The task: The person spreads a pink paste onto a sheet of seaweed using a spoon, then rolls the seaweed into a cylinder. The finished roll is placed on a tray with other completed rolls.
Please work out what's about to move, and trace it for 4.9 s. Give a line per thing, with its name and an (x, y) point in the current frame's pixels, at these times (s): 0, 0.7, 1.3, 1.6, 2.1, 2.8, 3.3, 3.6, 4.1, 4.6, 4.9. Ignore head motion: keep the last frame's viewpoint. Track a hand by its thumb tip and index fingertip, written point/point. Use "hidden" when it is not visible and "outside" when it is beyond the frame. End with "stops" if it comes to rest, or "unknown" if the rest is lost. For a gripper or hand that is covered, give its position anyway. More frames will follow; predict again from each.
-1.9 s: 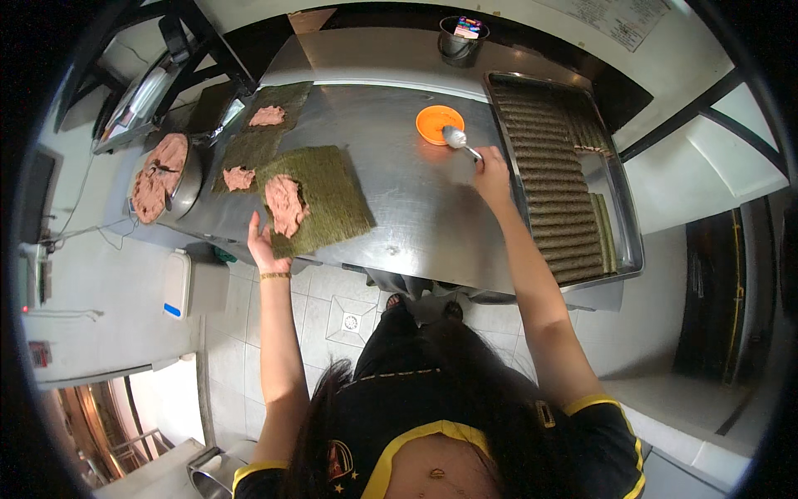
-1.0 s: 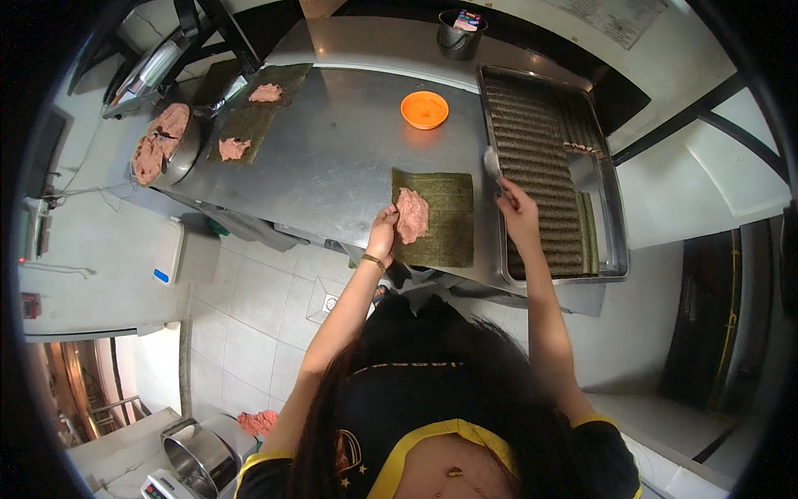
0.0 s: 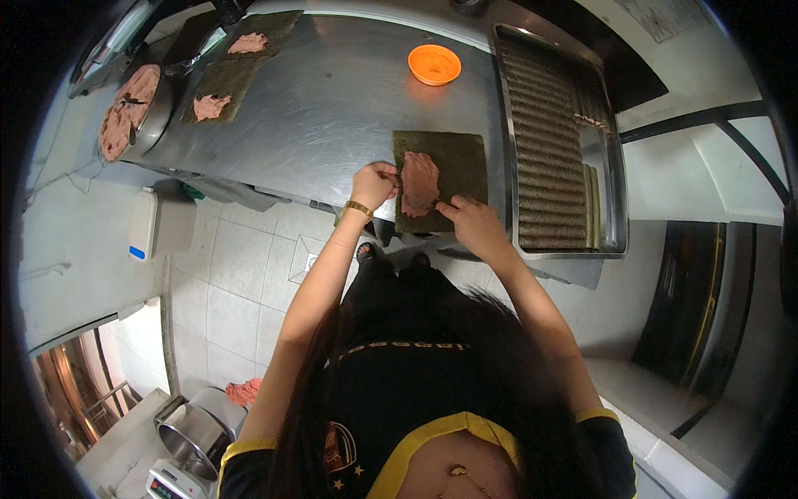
metal spoon: (435, 206) (444, 180) (433, 158) (430, 147) (435, 147) (432, 159) (439, 160) (433, 150) (430, 135) (451, 168) (446, 147)
left hand: (394, 176)/(395, 173) (390, 175)/(391, 169) (392, 182)/(393, 173) (391, 179)/(392, 169) (390, 171)/(389, 161) (387, 165)/(390, 151) (389, 161)/(391, 150) (393, 161)/(392, 150) (395, 156)/(392, 149) (395, 173)/(394, 160) (394, 177)/(394, 162)
right hand: (456, 219)/(443, 206) (469, 197)/(453, 177) (454, 165)/(439, 157) (451, 149)/(434, 144) (453, 156)/(445, 150) (448, 165)/(441, 155) (460, 166)/(447, 158) (454, 155)/(441, 148) (453, 138)/(437, 134) (475, 175)/(457, 162) (469, 156)/(453, 145)

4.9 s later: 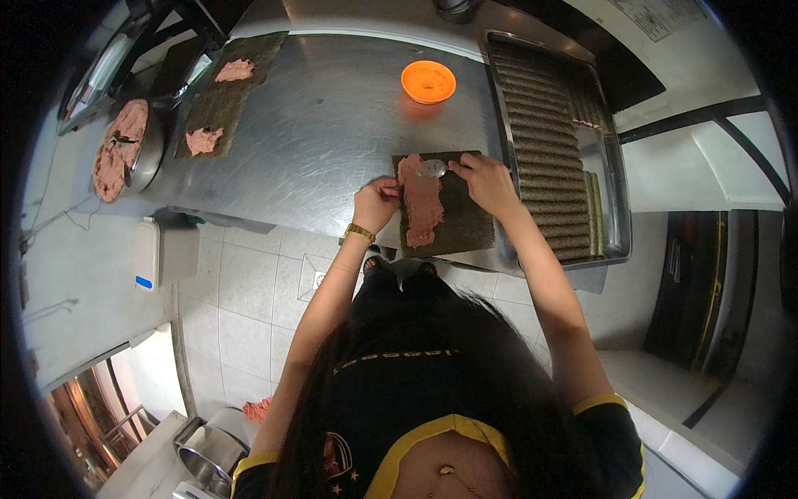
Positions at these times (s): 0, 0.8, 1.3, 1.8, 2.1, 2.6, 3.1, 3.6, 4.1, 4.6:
metal spoon: (446, 167) (448, 153) (440, 157) (438, 184) (441, 203) (440, 188) (445, 211) (454, 218) (457, 238) (442, 243)
left hand: (396, 200)/(395, 184) (391, 172)/(389, 165) (391, 171)/(390, 165) (390, 185)/(397, 182) (390, 187)/(398, 182) (394, 202)/(400, 198) (398, 227)/(402, 218) stops
right hand: (470, 175)/(453, 164) (470, 159)/(455, 153) (460, 159)/(460, 157) (459, 191)/(448, 187) (461, 202)/(446, 199) (466, 192)/(450, 180) (465, 225)/(458, 212) (478, 233)/(463, 217) (477, 252)/(467, 235) (456, 256)/(456, 249)

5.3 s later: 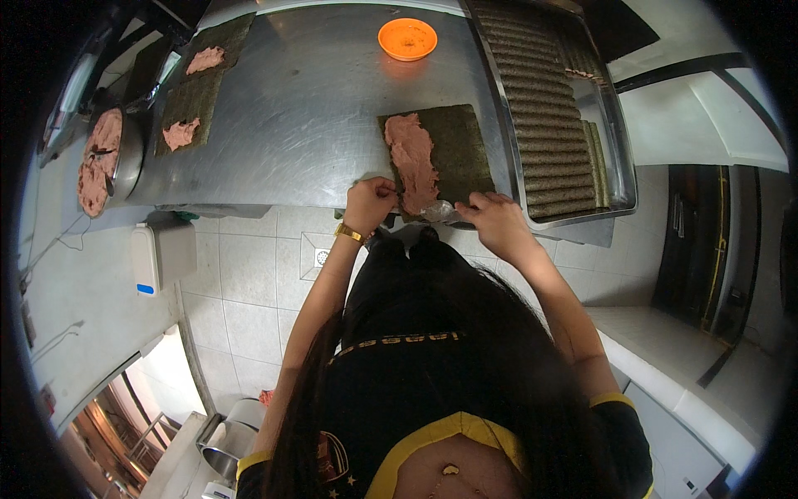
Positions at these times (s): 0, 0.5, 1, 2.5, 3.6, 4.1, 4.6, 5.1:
metal spoon: (454, 211) (469, 201) (433, 180) (425, 115) (424, 110) (439, 108) (429, 118) (424, 115)
left hand: (393, 196)/(392, 187) (391, 196)/(390, 185) (388, 185)/(389, 170) (377, 138)/(377, 133) (379, 129)/(378, 127) stops
right hand: (477, 217)/(459, 205) (492, 206)/(472, 196) (460, 189)/(443, 177) (444, 127)/(441, 122) (445, 122)/(438, 118) (456, 111)/(450, 107) (449, 116)/(447, 117) (449, 114)/(437, 111)

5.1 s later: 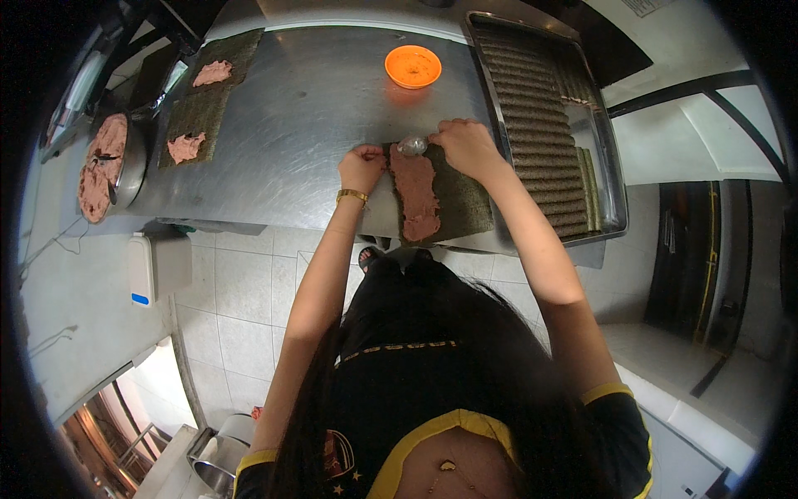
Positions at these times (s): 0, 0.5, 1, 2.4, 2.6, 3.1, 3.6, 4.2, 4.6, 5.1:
metal spoon: (426, 142) (435, 140) (446, 152) (436, 231) (432, 240) (458, 233) (454, 245) (448, 244) (461, 194) (437, 169)
left hand: (381, 157)/(380, 152) (381, 156)/(381, 151) (387, 179)/(389, 177) (391, 219)/(391, 216) (392, 221)/(392, 217) (394, 220)/(391, 216) (395, 220)/(393, 216) (392, 219)/(392, 217) (391, 209)/(390, 206) (390, 211)/(392, 203)
right hand: (451, 142)/(439, 138) (459, 146)/(454, 144) (464, 157)/(456, 151) (450, 248)/(450, 236) (445, 254)/(447, 246) (480, 248)/(469, 232) (473, 253)/(467, 243) (469, 251)/(457, 240) (476, 210)/(467, 195) (455, 184)/(444, 175)

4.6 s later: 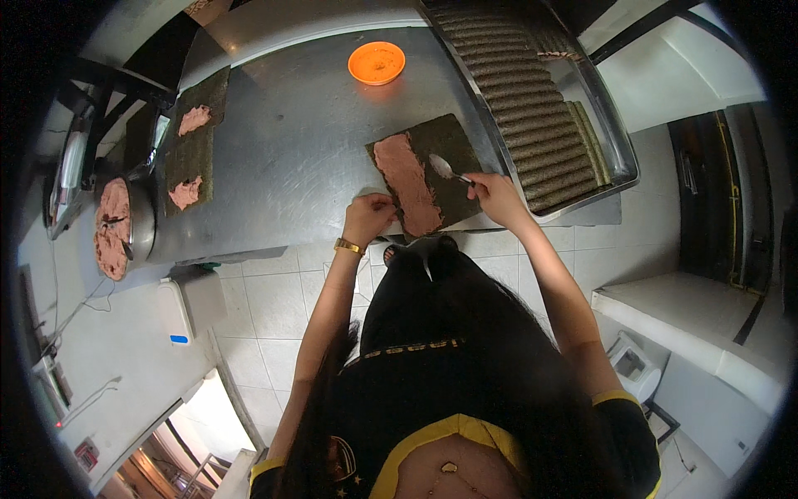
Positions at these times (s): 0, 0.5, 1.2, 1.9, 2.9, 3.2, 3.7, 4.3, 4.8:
metal spoon: (456, 176) (428, 157) (458, 198) (444, 216) (440, 226) (437, 206) (417, 166) (407, 128) (411, 145)
left hand: (391, 207)/(391, 203) (391, 208)/(393, 200) (391, 203)/(392, 198) (390, 197)/(396, 189) (386, 196)/(386, 178) stops
right hand: (474, 189)/(463, 176) (449, 168)/(436, 161) (485, 218)/(470, 201) (472, 234)/(451, 210) (470, 231)/(446, 217) (462, 208)/(444, 197) (441, 160)/(425, 159) (430, 130)/(410, 126) (443, 135)/(417, 133)

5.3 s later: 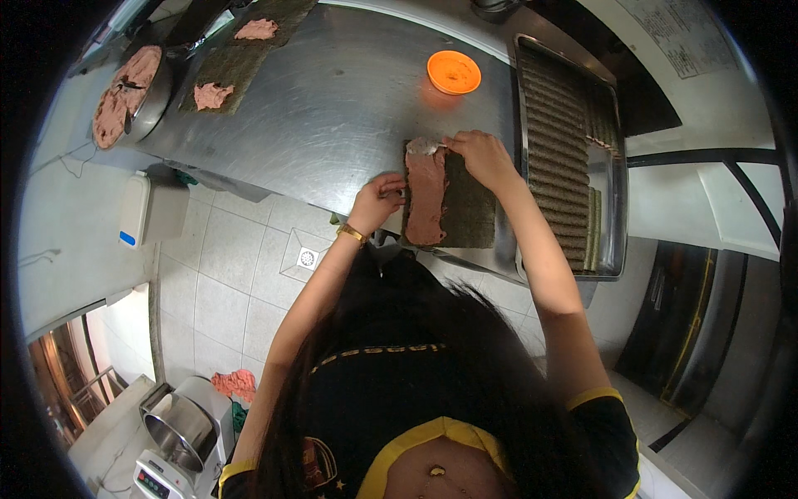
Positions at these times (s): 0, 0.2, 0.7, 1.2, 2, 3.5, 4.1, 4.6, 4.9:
metal spoon: (439, 146) (440, 133) (443, 146) (452, 138) (477, 145) (438, 161) (445, 149) (450, 150) (445, 199)
left hand: (396, 197)/(401, 178) (394, 194)/(400, 175) (388, 164)/(390, 150) (395, 163)/(392, 150) (398, 179)/(396, 161) (477, 241)/(477, 216) (474, 242)/(476, 214) (475, 242)/(476, 216) (475, 249)/(476, 223)
right hand: (458, 148)/(446, 140) (458, 137)/(448, 131) (472, 142)/(453, 136) (475, 132)/(465, 134) (501, 152)/(485, 142) (463, 157)/(445, 156) (471, 159)/(453, 152) (474, 165)/(459, 151) (469, 215)/(455, 197)

